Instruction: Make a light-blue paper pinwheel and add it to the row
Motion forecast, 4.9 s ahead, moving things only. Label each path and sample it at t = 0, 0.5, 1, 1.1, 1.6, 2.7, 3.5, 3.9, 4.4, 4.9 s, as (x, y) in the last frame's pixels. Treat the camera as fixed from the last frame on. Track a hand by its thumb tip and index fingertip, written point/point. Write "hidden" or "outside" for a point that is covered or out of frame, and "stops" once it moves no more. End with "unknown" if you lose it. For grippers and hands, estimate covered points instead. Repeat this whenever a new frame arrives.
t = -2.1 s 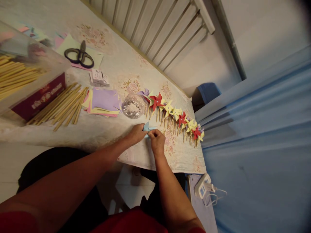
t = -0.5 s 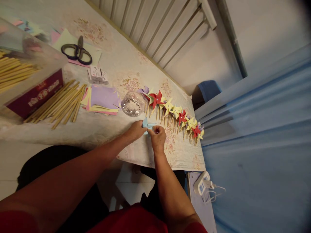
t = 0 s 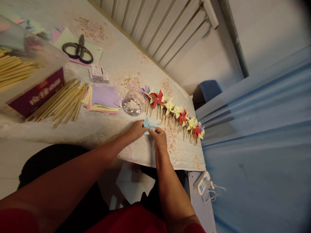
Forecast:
light-blue paper pinwheel: (149, 126) (149, 126) (149, 126) (149, 127) (149, 127) (150, 128) (143, 128) (135, 132) stops
left hand: (147, 129)/(148, 129) (147, 130)/(149, 128) (147, 130)/(149, 129) (147, 130)/(149, 129) (147, 130)/(149, 129) (151, 130)/(151, 127) (145, 132)/(142, 129) (138, 135)/(134, 132) stops
right hand: (149, 129)/(150, 130) (149, 130)/(150, 130) (149, 130)/(150, 131) (149, 130)/(150, 132) (149, 130)/(150, 130) (157, 135)/(155, 135) (154, 134)/(152, 135) stops

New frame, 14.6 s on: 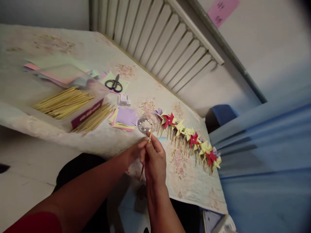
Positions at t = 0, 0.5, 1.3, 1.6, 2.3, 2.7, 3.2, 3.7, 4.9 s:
thin wooden stick: (147, 151) (157, 153) (160, 158) (161, 159) (161, 160) (162, 159) (159, 164) (158, 165) (159, 162)
right hand: (147, 141)/(146, 132) (158, 144)/(157, 137) (163, 144)/(160, 143) (163, 146)/(161, 141) (163, 144)/(161, 143) (164, 145)/(162, 144) (162, 146)/(161, 143) (163, 144)/(160, 145) (162, 146)/(159, 145)

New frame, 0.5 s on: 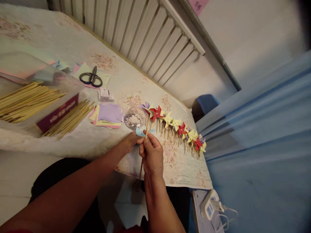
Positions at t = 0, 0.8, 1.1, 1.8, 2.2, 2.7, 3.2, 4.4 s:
thin wooden stick: (144, 148) (149, 152) (149, 153) (149, 154) (150, 153) (147, 157) (147, 159) (148, 156)
left hand: (147, 140)/(142, 145) (148, 139)/(144, 138) (148, 139)/(145, 138) (149, 138)/(147, 135) (150, 138)/(146, 136) (149, 138)/(146, 136) (150, 139)/(146, 137) (149, 138)/(144, 137)
right hand: (144, 138)/(143, 131) (150, 138)/(147, 137) (150, 140)/(148, 135) (151, 138)/(148, 137) (151, 139)/(150, 138) (149, 140)/(148, 137) stops

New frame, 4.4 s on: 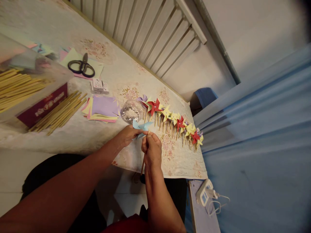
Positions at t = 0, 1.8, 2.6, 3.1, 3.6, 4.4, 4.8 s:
thin wooden stick: (146, 150) (154, 155) (152, 156) (153, 156) (154, 154) (155, 149) (154, 149)
right hand: (148, 134)/(144, 133) (155, 140)/(152, 137) (155, 141)/(153, 137) (156, 140)/(153, 138) (156, 143)/(154, 142) (154, 142)/(152, 141) (154, 142)/(152, 142)

